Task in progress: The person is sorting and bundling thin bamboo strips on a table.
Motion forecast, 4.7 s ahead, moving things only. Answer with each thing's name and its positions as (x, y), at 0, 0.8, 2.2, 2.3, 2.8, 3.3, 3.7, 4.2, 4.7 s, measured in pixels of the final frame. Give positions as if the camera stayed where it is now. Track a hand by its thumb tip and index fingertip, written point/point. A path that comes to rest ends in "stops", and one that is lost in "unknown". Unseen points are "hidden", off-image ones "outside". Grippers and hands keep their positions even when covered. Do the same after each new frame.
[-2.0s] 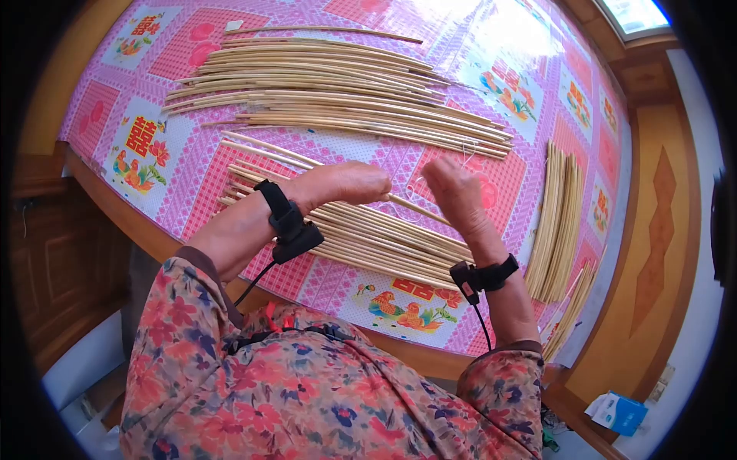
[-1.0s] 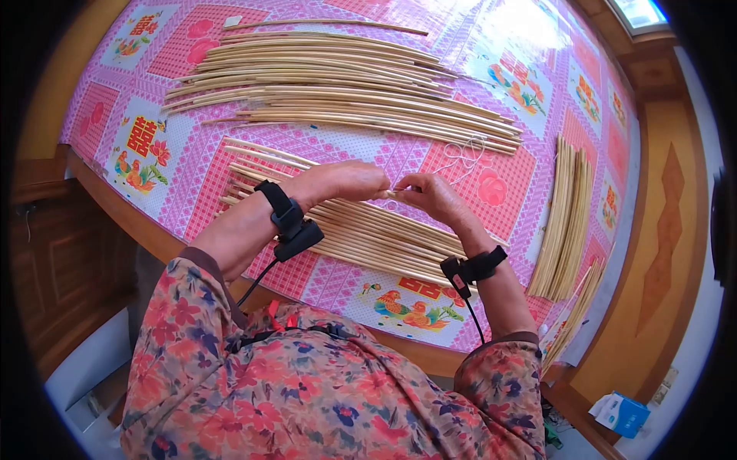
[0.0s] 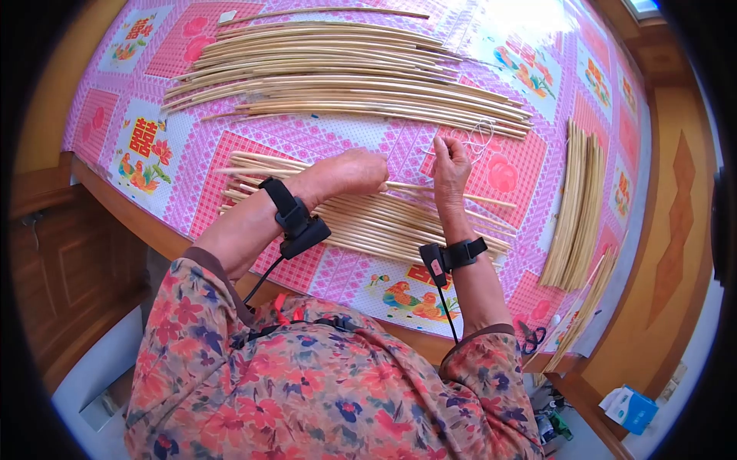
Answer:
thin white string: (473, 141) (477, 140) (471, 147) (465, 149) (467, 154) (471, 151) (467, 149) (463, 151) (467, 159)
single pale bamboo strip: (375, 183) (389, 179) (385, 193) (379, 196) (370, 203) (370, 204) (361, 202) stops
left hand: (383, 185)/(375, 179) (389, 186)/(400, 175) (377, 210)/(389, 186) (374, 214)/(387, 191) (370, 217)/(386, 198) (368, 214)/(383, 202) (371, 227)/(381, 202) stops
right hand: (437, 137)/(434, 139) (435, 132)/(431, 134) (417, 186)/(419, 184) (415, 192)/(416, 190) (431, 185)/(429, 185) (425, 148)/(427, 149) (422, 149)/(423, 151) (419, 149)/(419, 150) (446, 186)/(450, 182)

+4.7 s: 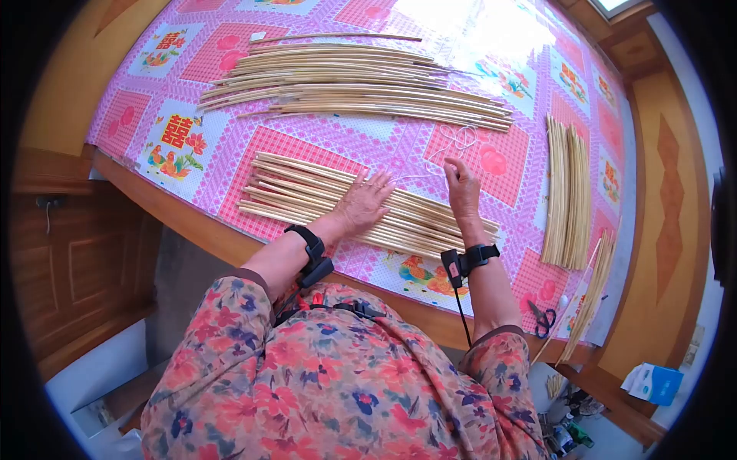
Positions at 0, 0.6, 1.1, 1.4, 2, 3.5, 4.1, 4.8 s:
thin white string: (459, 141) (451, 154) (446, 146) (445, 145) (438, 168) (444, 170) (436, 169) (430, 173)
bunch of long bamboo strips: (382, 103) (382, 103) (382, 103) (382, 103) (382, 103) (383, 90) (373, 98) (368, 100)
left hand: (385, 206)/(393, 180) (348, 148)/(349, 139) (360, 140)/(365, 131) (352, 128)/(358, 119) (300, 139)/(303, 129) (337, 96)/(357, 84) (326, 105)/(344, 91) (294, 200)/(300, 184)
right hand: (445, 165)/(448, 162) (457, 149)/(450, 142) (609, 148)/(609, 141) (482, 137)/(483, 135) (457, 151)/(459, 150) (466, 174)/(469, 173) (464, 176)/(467, 175) (449, 178)/(451, 178)

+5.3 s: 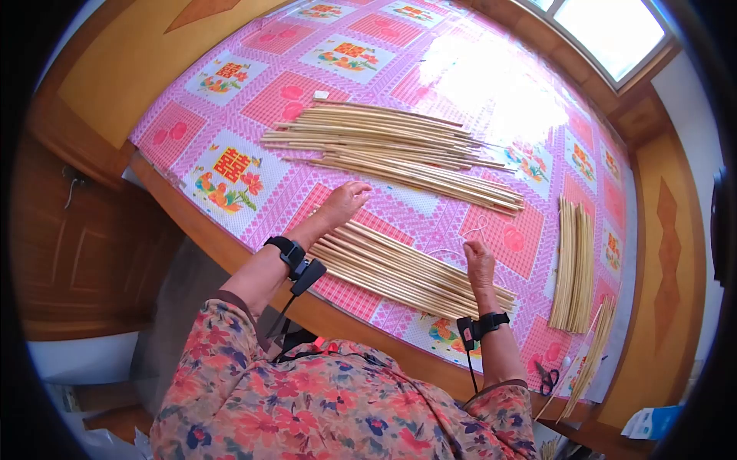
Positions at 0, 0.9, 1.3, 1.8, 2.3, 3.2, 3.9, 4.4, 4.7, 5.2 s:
thin white string: (454, 243) (482, 251) (480, 251) (463, 248) stops
long tapered bamboo strip: hidden hidden hidden (425, 173) (423, 174) (424, 249) (420, 252) (431, 236) (449, 247) (436, 255)
long tapered bamboo strip: hidden hidden hidden (431, 169) (426, 169) (429, 248) (427, 253) (629, 237) (623, 233) (451, 246)
bunch of long bamboo strips: (420, 177) (417, 188) (415, 195) stops
left hand: (371, 192)/(372, 187) (379, 191)/(395, 183) (371, 191)/(389, 184) (383, 229)/(393, 222) (391, 243)/(399, 234) (408, 226)/(423, 226) (387, 220)/(404, 220) (385, 210)/(403, 205) (407, 218)/(423, 213) (388, 219)/(398, 219)
right hand: (460, 243)/(463, 242) (446, 236)/(448, 233) (451, 240)/(451, 237) (464, 181)/(461, 177) (457, 179)/(456, 177) (461, 266)/(461, 257) (445, 267)/(444, 264) (643, 211)/(651, 208) (648, 237)/(649, 225) (495, 255)/(480, 260)

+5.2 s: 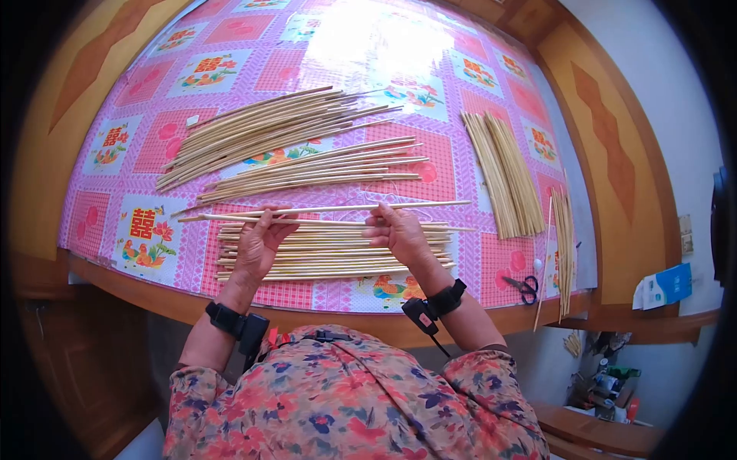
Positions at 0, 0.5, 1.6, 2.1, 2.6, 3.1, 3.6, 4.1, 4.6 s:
long tapered bamboo strip: (328, 223) (343, 224) (323, 219) (330, 219) (323, 211) (315, 210) (327, 209) (316, 211) (318, 209)
long tapered bamboo strip: (340, 208) (332, 222) (321, 216) (329, 216) (323, 208) (307, 209) (326, 205) (315, 206) (317, 206)
left hand: (268, 210)/(277, 206) (256, 225)/(264, 218) (262, 212)/(272, 209) (258, 210)/(266, 208) (289, 201)/(297, 197) (294, 203)/(304, 198) (281, 196)/(292, 196) (285, 202)/(294, 195) (278, 200)/(286, 200)
right hand: (391, 197)/(379, 208) (418, 210)/(408, 204) (439, 211)/(433, 211) (431, 209)/(427, 213) (424, 206)/(420, 209) (420, 200)/(409, 204) (410, 199)/(405, 200) (407, 203)/(402, 208) (412, 205)/(404, 199)

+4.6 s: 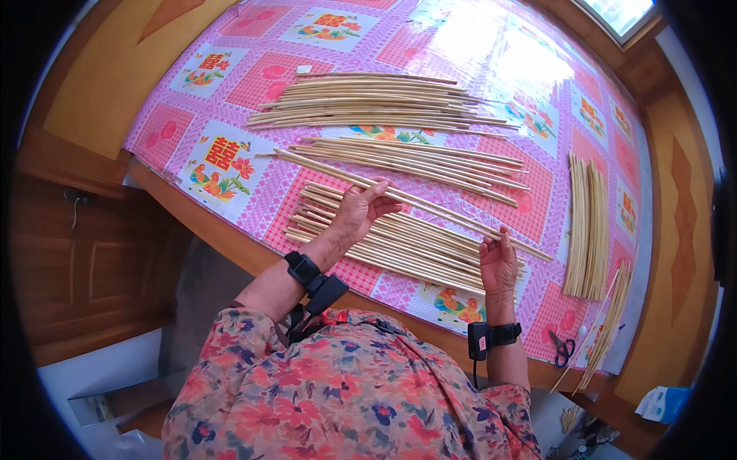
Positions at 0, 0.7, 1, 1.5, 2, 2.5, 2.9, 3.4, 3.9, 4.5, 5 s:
long tapered bamboo strip: (419, 201) (423, 206) (433, 210) (425, 209) (414, 207) (429, 211) (437, 215) (433, 213) (416, 207) stops
left hand: (384, 182)/(392, 184) (384, 184)/(389, 188) (386, 187)/(392, 189) (390, 190)/(395, 194) (394, 192)/(401, 200) (388, 190)/(395, 194) (388, 189)/(396, 192) (387, 189)/(392, 191) (388, 191)/(393, 195) (389, 192)/(397, 194) (390, 190)/(399, 194)
right hand: (507, 234)/(501, 225) (498, 236)/(494, 229) (502, 235)/(497, 232) (500, 240)/(496, 235) (504, 244)/(498, 236) (500, 238)/(497, 232) (501, 238)/(496, 230) (495, 239)/(490, 231) stops

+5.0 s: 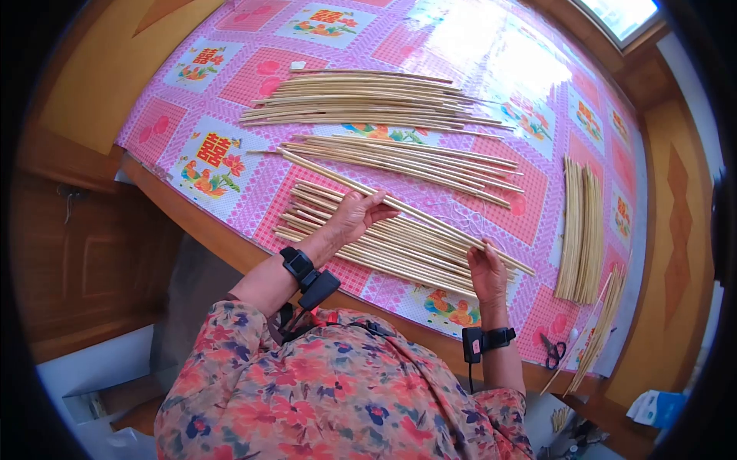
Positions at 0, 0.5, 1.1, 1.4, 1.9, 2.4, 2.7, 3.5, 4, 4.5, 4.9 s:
long tapered bamboo strip: (410, 208) (422, 214) (421, 213) (421, 210) (426, 215) (412, 213) (420, 215) (426, 217) (426, 217) (414, 210) (411, 210)
left hand: (381, 190)/(391, 195) (382, 192)/(387, 196) (395, 198)/(401, 200) (401, 197)/(407, 200) (391, 232)/(394, 223) (393, 245)/(403, 217) stops
right hand: (489, 246)/(485, 237) (491, 240)/(479, 235) (430, 223)/(431, 208) (434, 220)/(433, 208) (433, 220)/(434, 214) (421, 219)/(420, 212) (420, 219)/(420, 209) stops

